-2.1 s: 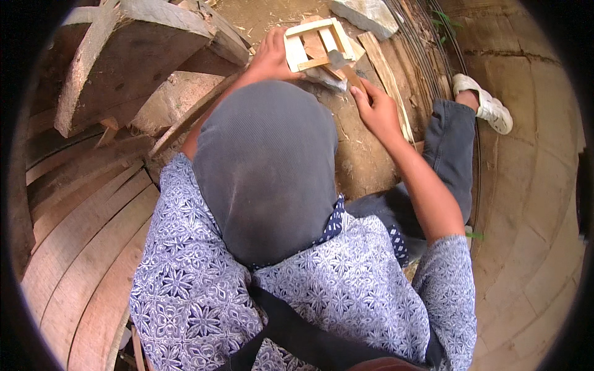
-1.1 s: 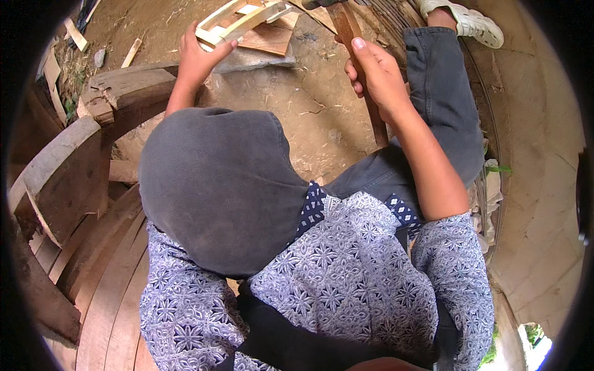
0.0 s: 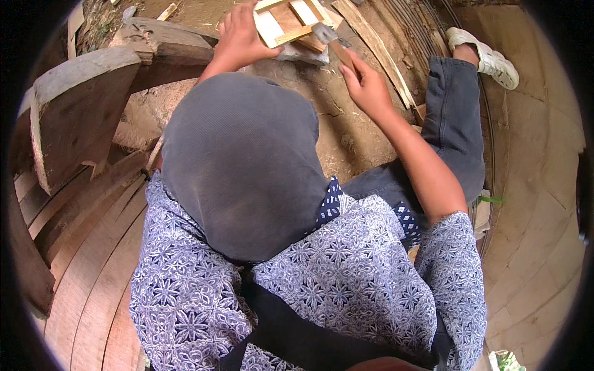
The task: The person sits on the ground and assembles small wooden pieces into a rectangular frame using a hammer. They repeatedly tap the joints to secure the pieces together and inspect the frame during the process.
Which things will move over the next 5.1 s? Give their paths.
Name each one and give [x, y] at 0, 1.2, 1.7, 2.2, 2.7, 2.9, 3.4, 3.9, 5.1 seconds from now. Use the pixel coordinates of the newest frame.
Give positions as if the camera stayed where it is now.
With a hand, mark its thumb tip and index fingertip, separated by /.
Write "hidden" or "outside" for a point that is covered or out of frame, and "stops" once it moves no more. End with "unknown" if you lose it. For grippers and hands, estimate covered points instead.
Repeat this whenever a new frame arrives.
small rectangular wooden frame: [291, 19] [282, 25] [283, 17] [288, 20] [312, 10] [315, 8] [301, 11] [308, 19] [310, 12]
claw hammer with wooden handle: [349, 63] [331, 63] [374, 49] [342, 58] [366, 57] [377, 52] [361, 52] [381, 57] [380, 91]
left hand: [272, 51]/[252, 6] [261, 57]/[240, 12] [267, 47]/[248, 3] [271, 50]/[253, 5] [293, 40]/outside [293, 38]/outside [283, 42]/outside [286, 46]/outside [292, 44]/outside
right hand: [346, 67]/[349, 47] [326, 69]/[327, 47] [363, 51]/[359, 31] [345, 67]/[346, 41] [360, 67]/[358, 41] [369, 61]/[371, 39] [350, 55]/[350, 29] [369, 56]/[372, 37] [373, 76]/[368, 69]

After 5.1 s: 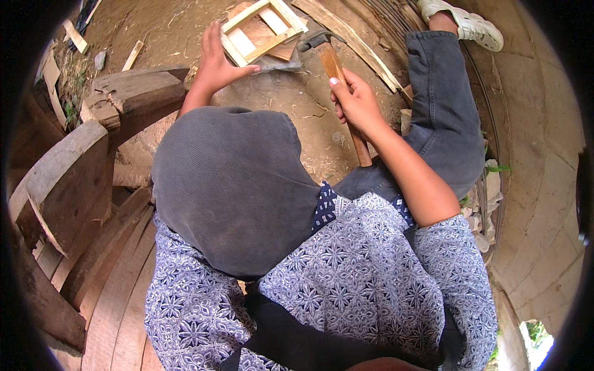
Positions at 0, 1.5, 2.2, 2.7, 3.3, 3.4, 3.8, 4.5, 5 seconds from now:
small rectangular wooden frame: [262, 30] [258, 36] [251, 32] [248, 30] [250, 30] [249, 31] [247, 34] [254, 28] [257, 22]
claw hammer with wooden handle: [342, 95] [301, 70] [326, 59] [311, 72] [309, 70] [311, 61] [318, 57] [303, 66] [352, 67]
left hand: [252, 65]/[222, 21] [246, 67]/[221, 26] [240, 65]/[214, 25] [243, 61]/[215, 20] [241, 59]/[216, 17] [238, 64]/[211, 23] [237, 66]/[210, 25] [240, 65]/[212, 24] [246, 60]/[215, 17]
right hand: [330, 81]/[327, 75] [300, 76]/[303, 53] [292, 70]/[299, 45] [300, 63]/[306, 69] [293, 50]/[301, 56] [297, 44]/[298, 55] [305, 36]/[304, 49] [293, 58]/[303, 55] [335, 50]/[339, 61]

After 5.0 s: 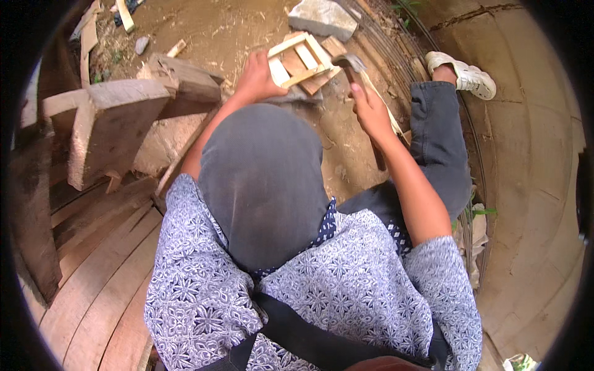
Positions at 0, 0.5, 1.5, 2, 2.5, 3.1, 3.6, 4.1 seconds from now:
small rectangular wooden frame: [299, 60] [497, 131] [526, 202] [546, 198] [548, 190] [532, 182] [506, 279] [516, 229]
claw hammer with wooden handle: [363, 104] [507, 177] [525, 206] [529, 218] [526, 217] [517, 203] [499, 277] [520, 232]
left hand: [286, 88]/[269, 48] [497, 169]/[474, 92] [544, 194]/[526, 185] [564, 185]/[547, 183] [569, 192]/[553, 165] [549, 193]/[538, 141] [521, 318]/[548, 234] [538, 237]/[536, 192]
right hand: [353, 90]/[354, 99] [523, 170]/[504, 150] [539, 197]/[526, 185] [542, 216]/[529, 199] [541, 208]/[530, 194] [532, 199]/[516, 177] [509, 271]/[515, 252] [526, 233]/[523, 207]

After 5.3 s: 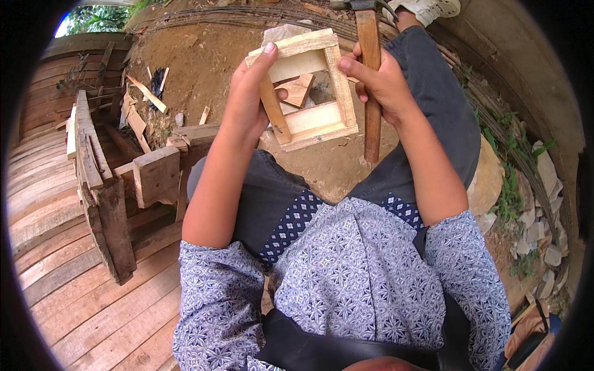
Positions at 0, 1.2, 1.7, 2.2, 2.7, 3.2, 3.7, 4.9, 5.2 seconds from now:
small rectangular wooden frame: [303, 90] [326, 15] [319, 22] [295, 54] [275, 72] [283, 72] [283, 76] [292, 83] [290, 84]
claw hammer with wooden handle: [371, 78] [410, 61] [399, 65] [380, 80] [384, 81] [367, 67] [366, 80] [352, 79] [349, 79]
left hand: [269, 42]/[286, 52] [267, 28]/[273, 24] [268, 27]/[278, 17] [236, 37]/[301, 25] [304, 70]/[285, 74] [298, 69]/[288, 68] [302, 91]/[285, 71] [284, 66]/[279, 65] [281, 76]/[277, 71]
right hand: [339, 61]/[351, 59] [388, 30]/[394, 33] [378, 34]/[383, 37] [358, 54]/[362, 57] [368, 52]/[369, 57] [353, 40]/[357, 47] [349, 51]/[352, 59] [335, 56]/[337, 62] [334, 55]/[333, 61]

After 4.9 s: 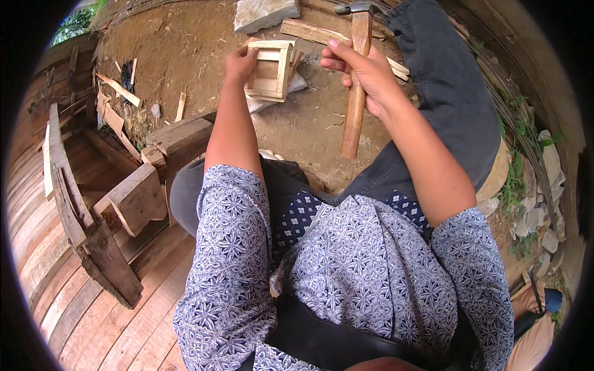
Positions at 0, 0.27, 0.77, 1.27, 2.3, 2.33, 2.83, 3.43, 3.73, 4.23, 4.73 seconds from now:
claw hammer with wooden handle: [357, 79] [354, 78] [356, 78] [358, 78] [329, 84] [329, 83] [294, 82] [290, 93] [289, 96] [285, 97] [299, 98]
left hand: [255, 49]/[249, 48] [254, 62]/[248, 55] [249, 59]/[241, 52] [272, 57]/[246, 40] [258, 70]/[241, 59] [258, 72]/[242, 60] [220, 90]/[215, 77] [214, 98]/[212, 85] [219, 98]/[215, 87] [219, 97]/[217, 85] [152, 64]/[155, 53]
right hand: [329, 43]/[332, 50] [327, 42]/[327, 49] [329, 41]/[327, 48] [332, 42]/[334, 49] [310, 69]/[316, 67] [309, 71]/[316, 69] [274, 76]/[283, 70] [269, 88]/[275, 82] [269, 90]/[277, 86] [263, 89]/[274, 84] [276, 86]/[284, 84]

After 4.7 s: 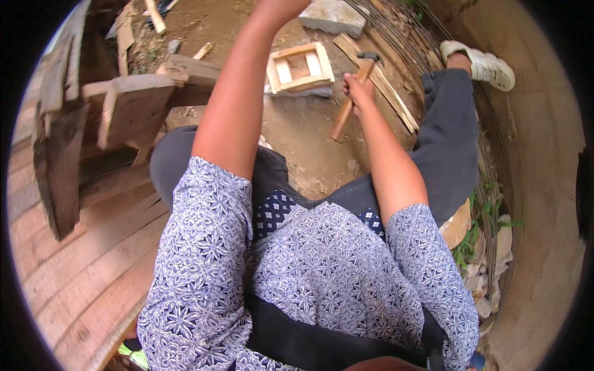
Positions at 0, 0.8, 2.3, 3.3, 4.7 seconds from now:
claw hammer with wooden handle: [355, 95] [342, 179] [370, 122] [355, 110] [356, 98]
small metal nail: hidden hidden [328, 65] [318, 52] [315, 54]
right hand: [344, 75]/[348, 77] [333, 154]/[334, 157] [362, 104]/[364, 107] [344, 94]/[347, 96] [339, 80]/[345, 87]

